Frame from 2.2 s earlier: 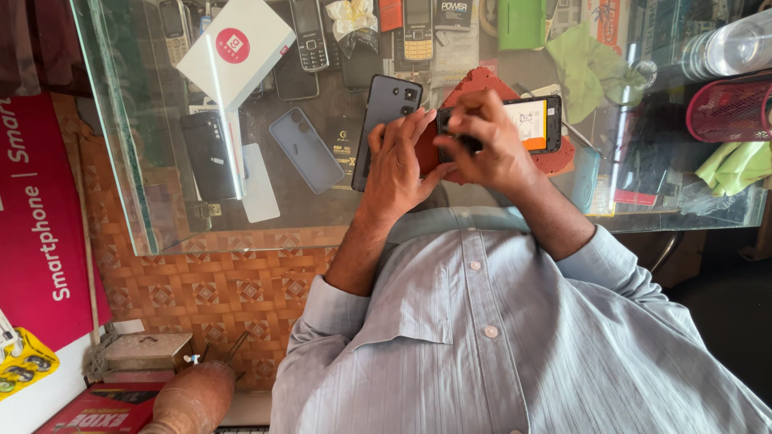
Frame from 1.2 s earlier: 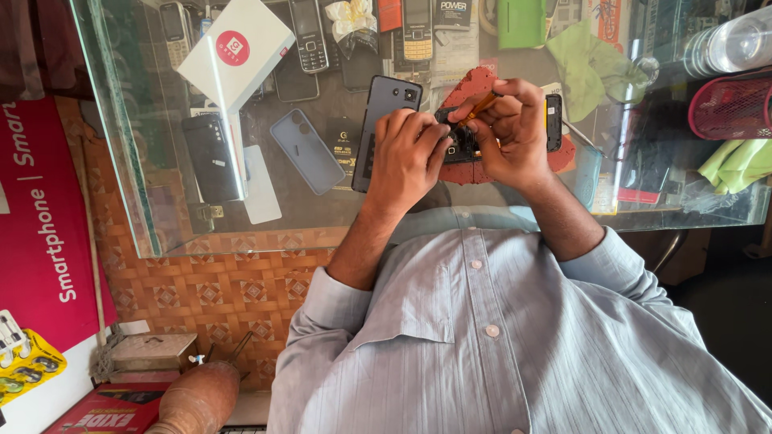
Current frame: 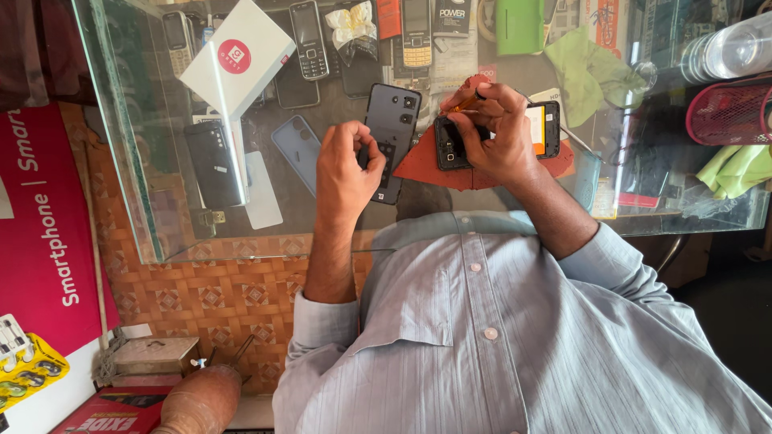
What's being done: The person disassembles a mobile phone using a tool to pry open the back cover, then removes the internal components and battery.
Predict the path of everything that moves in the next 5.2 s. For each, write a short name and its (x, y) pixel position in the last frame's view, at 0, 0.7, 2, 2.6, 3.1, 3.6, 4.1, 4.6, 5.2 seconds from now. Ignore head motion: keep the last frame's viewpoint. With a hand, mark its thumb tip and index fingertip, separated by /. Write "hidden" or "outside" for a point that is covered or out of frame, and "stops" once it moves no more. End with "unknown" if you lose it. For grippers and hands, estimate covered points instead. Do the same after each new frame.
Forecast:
orange screwdriver with black cap: (466, 102) hidden (456, 109) (481, 104) (494, 120) (461, 130) hidden hidden hidden
left hand: (373, 145)/(364, 132) (372, 151)/(377, 132) (459, 178)/(416, 103) (447, 140)/(441, 121) (434, 116)/(430, 111) (378, 132)/(371, 120) (402, 152)/(390, 129) (449, 170)/(417, 113) (448, 173)/(426, 115)
right hand: (458, 114)/(484, 86) (439, 120)/(449, 103) (453, 117)/(462, 90) (479, 114)/(504, 85) (487, 132)/(521, 97) (456, 147)/(482, 119) (439, 150)/(433, 142) (434, 167)/(437, 150) (437, 149)/(447, 130)

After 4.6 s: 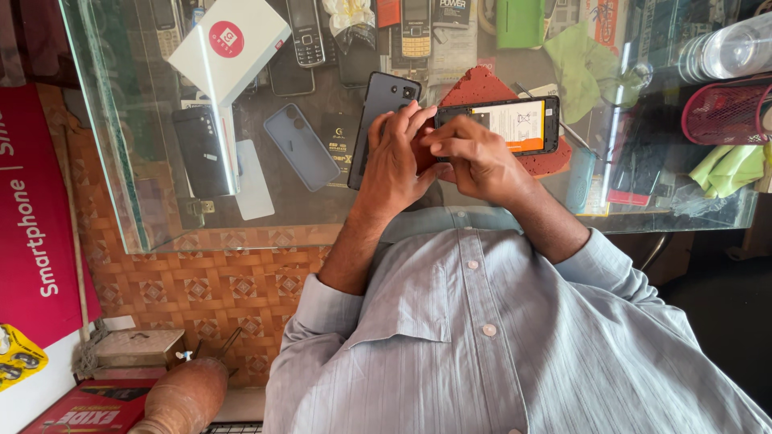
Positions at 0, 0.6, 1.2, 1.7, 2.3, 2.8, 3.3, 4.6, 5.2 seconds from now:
opened black smartphone with orange and white battery: (497, 128) (500, 127) (498, 128) (496, 127) (496, 127) (496, 127) (496, 127) (351, 198) (495, 118)
orange screwdriver with black cap: hidden hidden (453, 125) (491, 113) (485, 139) (471, 149) (464, 159) hidden (465, 137)
left hand: (448, 165)/(418, 105) (447, 168)/(427, 107) (449, 168)/(416, 106) (440, 145)/(435, 144) (417, 133)/(409, 129) (381, 133)/(375, 124) (394, 141)/(391, 122) (330, 249)/(290, 216) (437, 158)/(435, 145)
right hand: (435, 161)/(440, 143) (437, 142)/(450, 123) (443, 139)/(458, 110) (486, 126)/(519, 89) (479, 153)/(508, 121) (470, 159)/(486, 134) (464, 166)/(462, 165) (327, 262)/(312, 253) (470, 151)/(488, 124)

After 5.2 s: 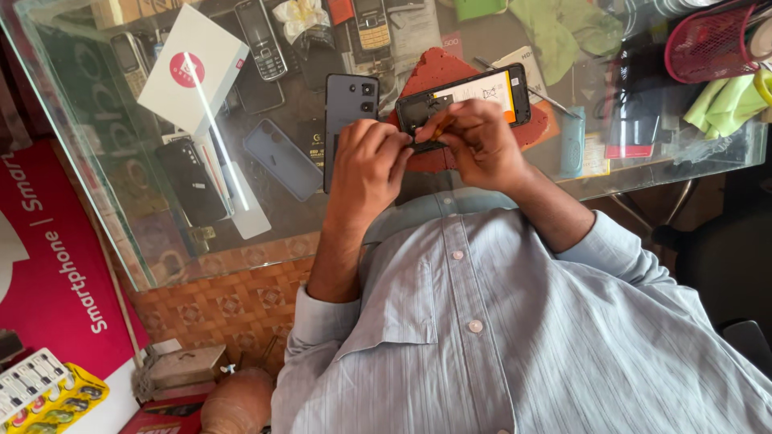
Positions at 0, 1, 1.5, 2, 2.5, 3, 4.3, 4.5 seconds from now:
opened black smartphone with orange and white battery: (463, 104) (476, 111) stops
orange screwdriver with black cap: (437, 127) (486, 111) (444, 131) (446, 142) (449, 154) (452, 167) (505, 105) (524, 103)
left hand: (412, 150)/(407, 138) (438, 149)/(428, 139) (355, 145)/(351, 139) (358, 147)/(358, 135) (429, 165)/(393, 104) (424, 158)/(402, 102) (425, 152)/(420, 147) (418, 152)/(413, 145)
right hand: (447, 140)/(455, 111) (478, 126)/(510, 89) (440, 145)/(461, 120) (433, 165)/(436, 161) (421, 164)/(423, 149) (435, 161)/(431, 148) (495, 118)/(534, 80) (511, 115)/(556, 80)

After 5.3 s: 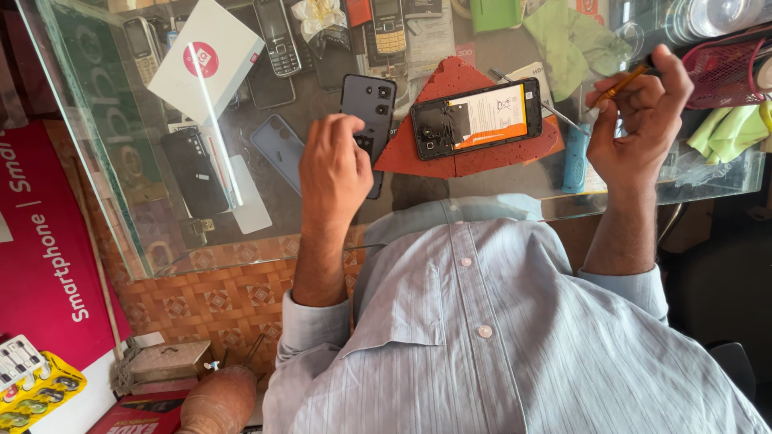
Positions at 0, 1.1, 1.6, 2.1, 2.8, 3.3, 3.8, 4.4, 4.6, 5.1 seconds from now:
opened black smartphone with orange and white battery: (475, 118) (483, 116) (482, 116) (479, 117) (478, 117) (463, 112) (454, 111) stops
orange screwdriver with black cap: (618, 87) (573, 122) (567, 124) (569, 126) (553, 132) (525, 146) (604, 193) (675, 165) (687, 148) (717, 141)
wooden drawer: hidden hidden hidden hidden hidden hidden hidden (687, 155) (686, 174) (710, 179)
left hand: (354, 144)/(357, 126) (468, 160)/(469, 117) (467, 159)/(468, 117) (466, 158)/(466, 118) (465, 158)/(467, 117) (498, 160)/(504, 116) (602, 201)/(605, 189) (684, 171)/(681, 169) (699, 159)/(698, 157) (728, 153)/(727, 151)
right hand: (611, 96)/(657, 61) (556, 132)/(606, 117) (550, 133)/(597, 121) (550, 133)/(598, 126) (542, 137)/(575, 126) (511, 142)/(547, 129) (704, 178)/(715, 178) (660, 184)/(693, 156) (667, 227)/(682, 207) (751, 177)/(748, 183)

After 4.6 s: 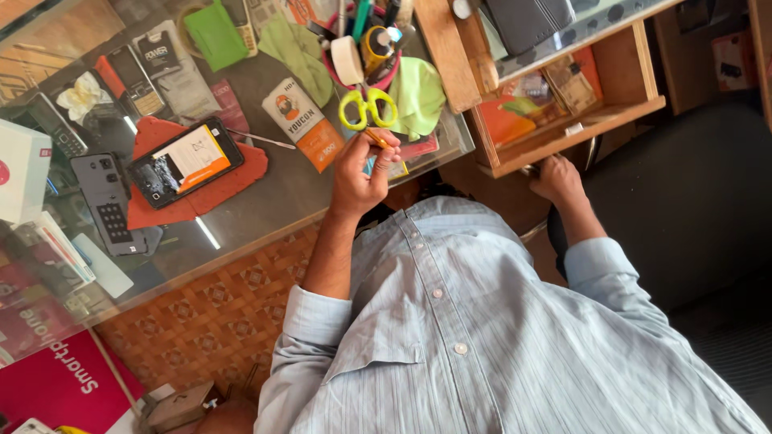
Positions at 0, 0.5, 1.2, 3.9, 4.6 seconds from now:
orange screwdriver with black cap: (375, 139) (397, 125) (456, 105) hidden hidden
orange screwdriver with silver cap: hidden hidden hidden (601, 124) (442, 170)
wooden drawer: (567, 106) (586, 106) (586, 106) hidden hidden
left hand: (391, 145)/(391, 143) (415, 132)/(415, 130) (476, 113)/(473, 112) (580, 149)/(584, 137) (393, 210)/(375, 170)
right hand: (527, 176)/(537, 152) (576, 107)/(580, 112) (576, 68)/(578, 59) unknown

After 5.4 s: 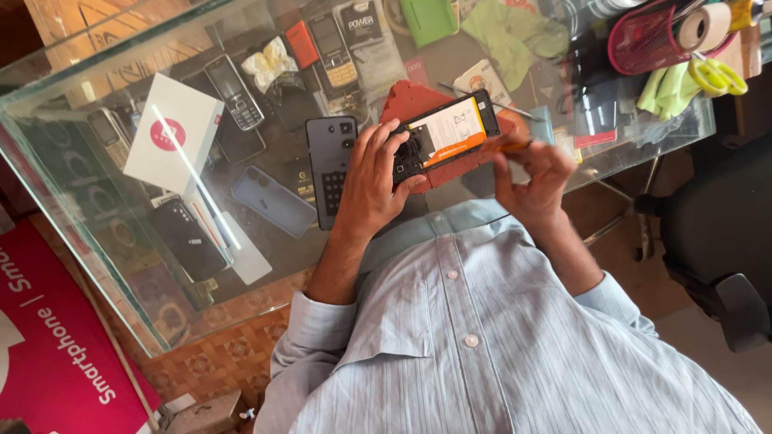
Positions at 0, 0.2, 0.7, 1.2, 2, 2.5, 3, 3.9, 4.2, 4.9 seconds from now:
opened black smartphone with orange and white battery: (439, 137) (430, 140) (386, 141) (348, 147) (307, 153) (300, 153) (298, 155) (306, 151) stops
orange screwdriver with silver cap: (511, 147) (521, 125) (495, 128) (445, 132) (390, 146) (402, 135) (393, 148) (361, 163) (254, 190) (391, 116)
dark grey phone back cover: (332, 171) (332, 171) (332, 171) (332, 171) (332, 171) (332, 171) (332, 171) (332, 171) (224, 183) (187, 178)
left hand: (425, 180)/(403, 133) (419, 182)/(387, 125) (383, 181)/(342, 122) (355, 184)/(312, 129) (325, 186)/(277, 132) (317, 188)/(270, 137) (314, 192)/(259, 135) (259, 190)/(189, 151) (219, 183)/(204, 163) (246, 179)/(223, 156)
right hand: (494, 156)/(526, 150) (501, 134)/(542, 126) (479, 135)/(517, 120) (439, 137)/(458, 121) (401, 147)/(396, 138) (389, 145)/(404, 122) (393, 150)/(393, 144) (357, 162)/(365, 150) (257, 192)/(261, 171) (379, 117)/(385, 109)

